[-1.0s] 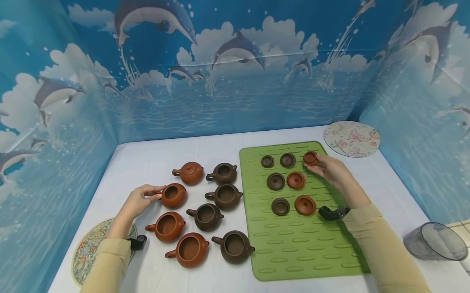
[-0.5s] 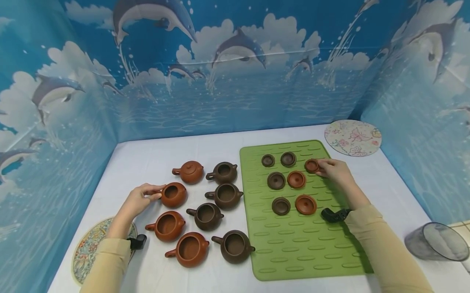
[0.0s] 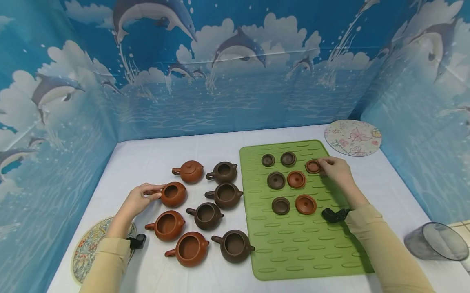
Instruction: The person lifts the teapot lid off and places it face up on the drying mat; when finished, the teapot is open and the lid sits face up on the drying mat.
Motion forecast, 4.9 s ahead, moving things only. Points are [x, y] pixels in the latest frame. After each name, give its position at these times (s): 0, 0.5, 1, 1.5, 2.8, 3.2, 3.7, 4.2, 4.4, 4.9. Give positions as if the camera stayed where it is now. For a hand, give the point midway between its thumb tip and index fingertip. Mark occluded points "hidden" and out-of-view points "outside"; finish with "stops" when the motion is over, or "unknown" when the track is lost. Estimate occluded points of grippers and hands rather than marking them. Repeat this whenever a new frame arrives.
small red clay teapot lid: [190, 168] [190, 168] [190, 168] [191, 168] [195, 162] [243, 167] [309, 175] [326, 182] [323, 187] [323, 191]
left hand: [170, 190] [171, 189] [178, 169] [188, 168] stops
right hand: [327, 159] [305, 148] [230, 155] [196, 161] [204, 160] [254, 163] [317, 172] [337, 176] [333, 181] [335, 183]

